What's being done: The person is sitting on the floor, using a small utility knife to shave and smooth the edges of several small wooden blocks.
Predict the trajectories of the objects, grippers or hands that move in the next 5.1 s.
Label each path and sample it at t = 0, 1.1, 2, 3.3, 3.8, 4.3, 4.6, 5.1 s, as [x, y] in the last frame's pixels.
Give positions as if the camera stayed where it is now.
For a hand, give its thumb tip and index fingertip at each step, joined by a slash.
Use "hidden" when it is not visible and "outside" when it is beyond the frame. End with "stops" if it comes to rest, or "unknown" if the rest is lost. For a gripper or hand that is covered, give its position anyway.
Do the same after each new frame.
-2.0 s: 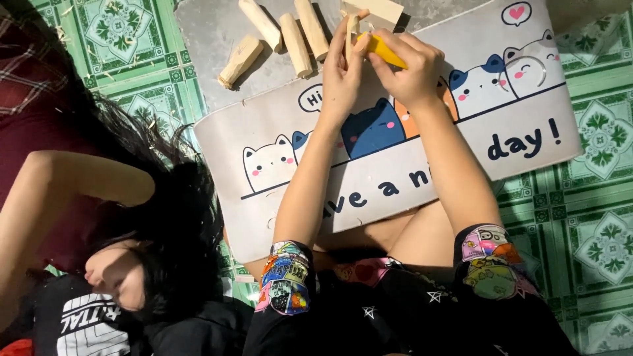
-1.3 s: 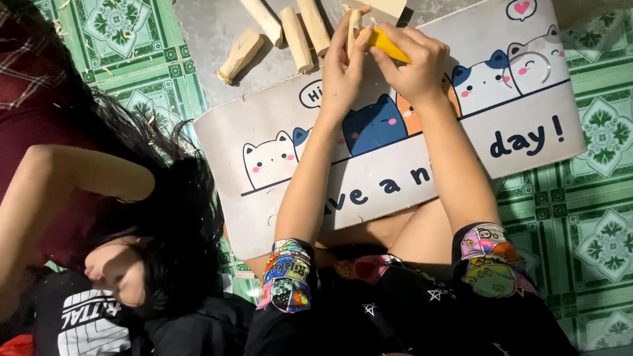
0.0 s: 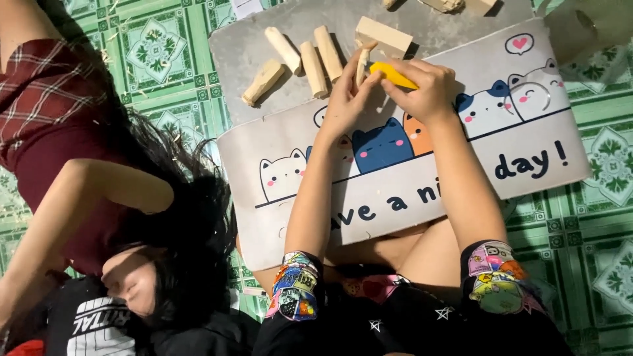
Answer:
yellow utility knife: [391, 74] [405, 54] [406, 56] [405, 54] [408, 61] [412, 55] stops
thin whittled wooden stick: [362, 67] [378, 45] [376, 46] [369, 44] stops
left hand: [379, 76]/[373, 46] [390, 59]/[392, 27] [389, 54]/[391, 30] [381, 53]/[372, 31] [384, 57]/[376, 35] [384, 51]/[377, 28] [386, 49]/[377, 27] [386, 54]/[382, 34]
right hand: [383, 78]/[388, 62] [398, 60]/[402, 40] [396, 59]/[402, 37] [408, 51]/[412, 21] [536, 18]/outside outside outside [491, 279]/[483, 267]

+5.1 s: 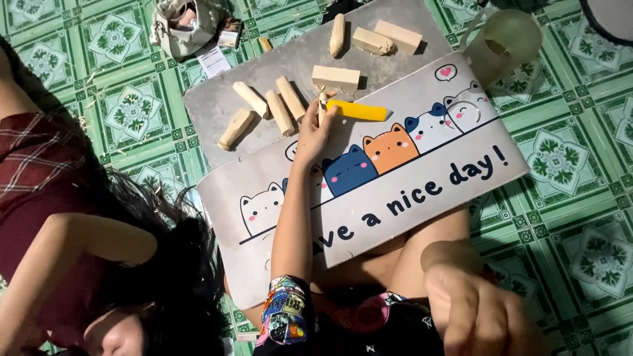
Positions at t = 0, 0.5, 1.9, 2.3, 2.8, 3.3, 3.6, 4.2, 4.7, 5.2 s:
yellow utility knife: [357, 111] [352, 112] [350, 122] [353, 126] [353, 124] [354, 127] [357, 126] [358, 128] [356, 126] [367, 120]
thin whittled wooden stick: [322, 106] [323, 106] [326, 118] [331, 119] [330, 119] [330, 121] [332, 120] [335, 120] [332, 121] [337, 125]
left hand: [334, 109]/[330, 95] [335, 111]/[330, 96] [337, 123]/[328, 104] [341, 127]/[333, 106] [341, 125]/[333, 106] [343, 126]/[340, 107] [344, 125]/[340, 105] [347, 127]/[339, 108] [346, 125]/[339, 110] [321, 122]/[325, 107]
right hand: [441, 273]/[432, 263] [353, 126]/[348, 92] [344, 125]/[344, 106] [347, 130]/[345, 111] [349, 127]/[346, 109] [350, 131]/[346, 113] [350, 130]/[347, 111] [351, 131]/[348, 113] [352, 126]/[353, 109] [352, 132]/[355, 121]

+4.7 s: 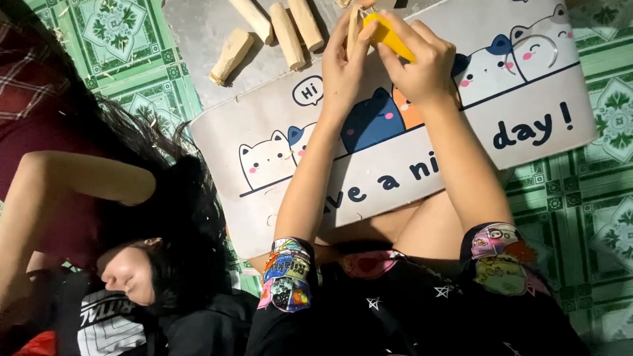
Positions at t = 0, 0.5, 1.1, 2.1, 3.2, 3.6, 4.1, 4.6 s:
yellow utility knife: [389, 37] [405, 26] [440, 24] [383, 42] [390, 38] [391, 38] [400, 34] [392, 36]
thin whittled wooden stick: [354, 28] [360, 34] [391, 34] [355, 29] [361, 19] stops
left hand: [374, 35]/[366, 8] [338, 31]/[344, 3] [388, 60]/[380, 25] [337, 30]/[360, 31] [349, 38]/[360, 13] stops
right hand: [382, 36]/[387, 9] [381, 45]/[388, 26] [414, 18]/[425, 1] [370, 44]/[376, 19] [377, 46]/[380, 23] [379, 39]/[383, 16] [390, 36]/[393, 12] [379, 39]/[384, 18]

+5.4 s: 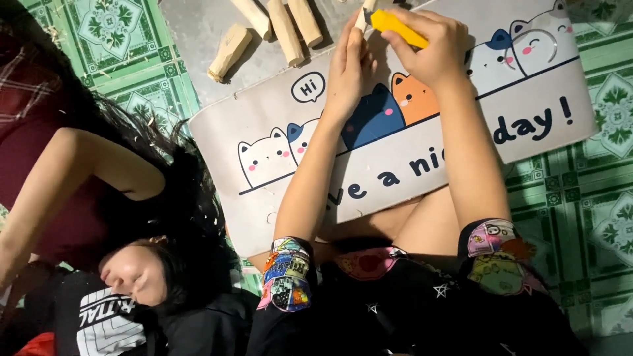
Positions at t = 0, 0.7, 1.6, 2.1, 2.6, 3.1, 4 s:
yellow utility knife: [398, 29] [405, 26] [399, 28] [407, 17] [397, 30] outside [399, 26]
thin whittled wooden stick: [365, 15] [370, 16] [368, 17] [367, 17] [367, 16] [390, 13] [372, 4]
left hand: [355, 38]/[362, 10] [358, 35]/[368, 10] [365, 38]/[367, 10] [362, 38]/[365, 12] [359, 35]/[367, 11] [372, 40]/[378, 15] [360, 33]/[367, 6]
right hand: [382, 31]/[390, 9] [389, 27]/[396, 6] [384, 28]/[391, 10] [402, 9]/[413, 1] [384, 31]/[392, 11] outside [386, 26]/[396, 7]

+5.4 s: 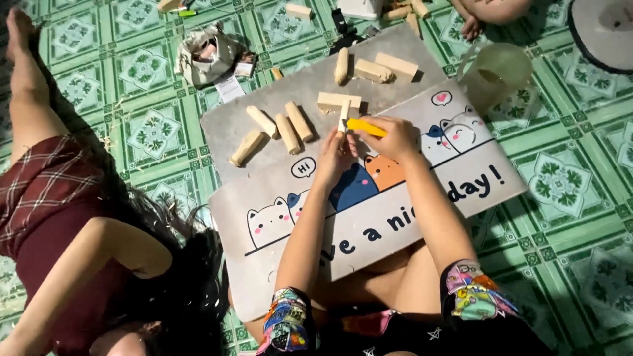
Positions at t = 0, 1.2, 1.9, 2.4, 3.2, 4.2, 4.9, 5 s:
yellow utility knife: [365, 128] [362, 147] [366, 137] [360, 146] [390, 127] [387, 126] [362, 143] [362, 142]
thin whittled wooden stick: [344, 117] [345, 130] stops
left hand: [339, 133]/[346, 124] [332, 143]/[344, 134] stops
right hand: [363, 130]/[365, 117] [355, 147]/[357, 138] [359, 136]/[364, 127] [354, 146]/[356, 136] [380, 122]/[383, 118] [370, 125]/[375, 124] [354, 144]/[358, 134] [354, 144]/[358, 133]

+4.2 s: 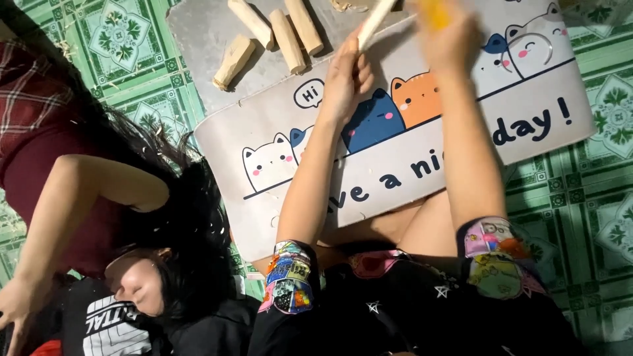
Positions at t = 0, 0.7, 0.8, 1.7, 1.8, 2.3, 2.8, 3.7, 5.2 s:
yellow utility knife: [434, 12] [392, 41] [393, 39] [394, 46] [394, 44] [442, 11] [400, 45] [402, 33] [388, 37]
thin whittled wooden stick: [375, 23] [369, 20] [368, 20] [368, 24] [368, 24] [379, 24] [374, 21] [362, 43] [359, 25]
left hand: [352, 42]/[365, 20] [349, 40]/[366, 17] [349, 40]/[364, 17] [354, 44]/[370, 25] [355, 44]/[370, 24] [359, 46]/[371, 27] [360, 47]/[371, 24] [349, 64]/[358, 50] [362, 47]/[356, 20]
right hand: [408, 10]/[416, 8] [380, 42]/[389, 25] [379, 42]/[388, 24] [382, 48]/[388, 31] [381, 46]/[388, 28] [418, 9]/[431, 7] [388, 47]/[395, 29] [395, 31]/[406, 17] [376, 39]/[382, 23]

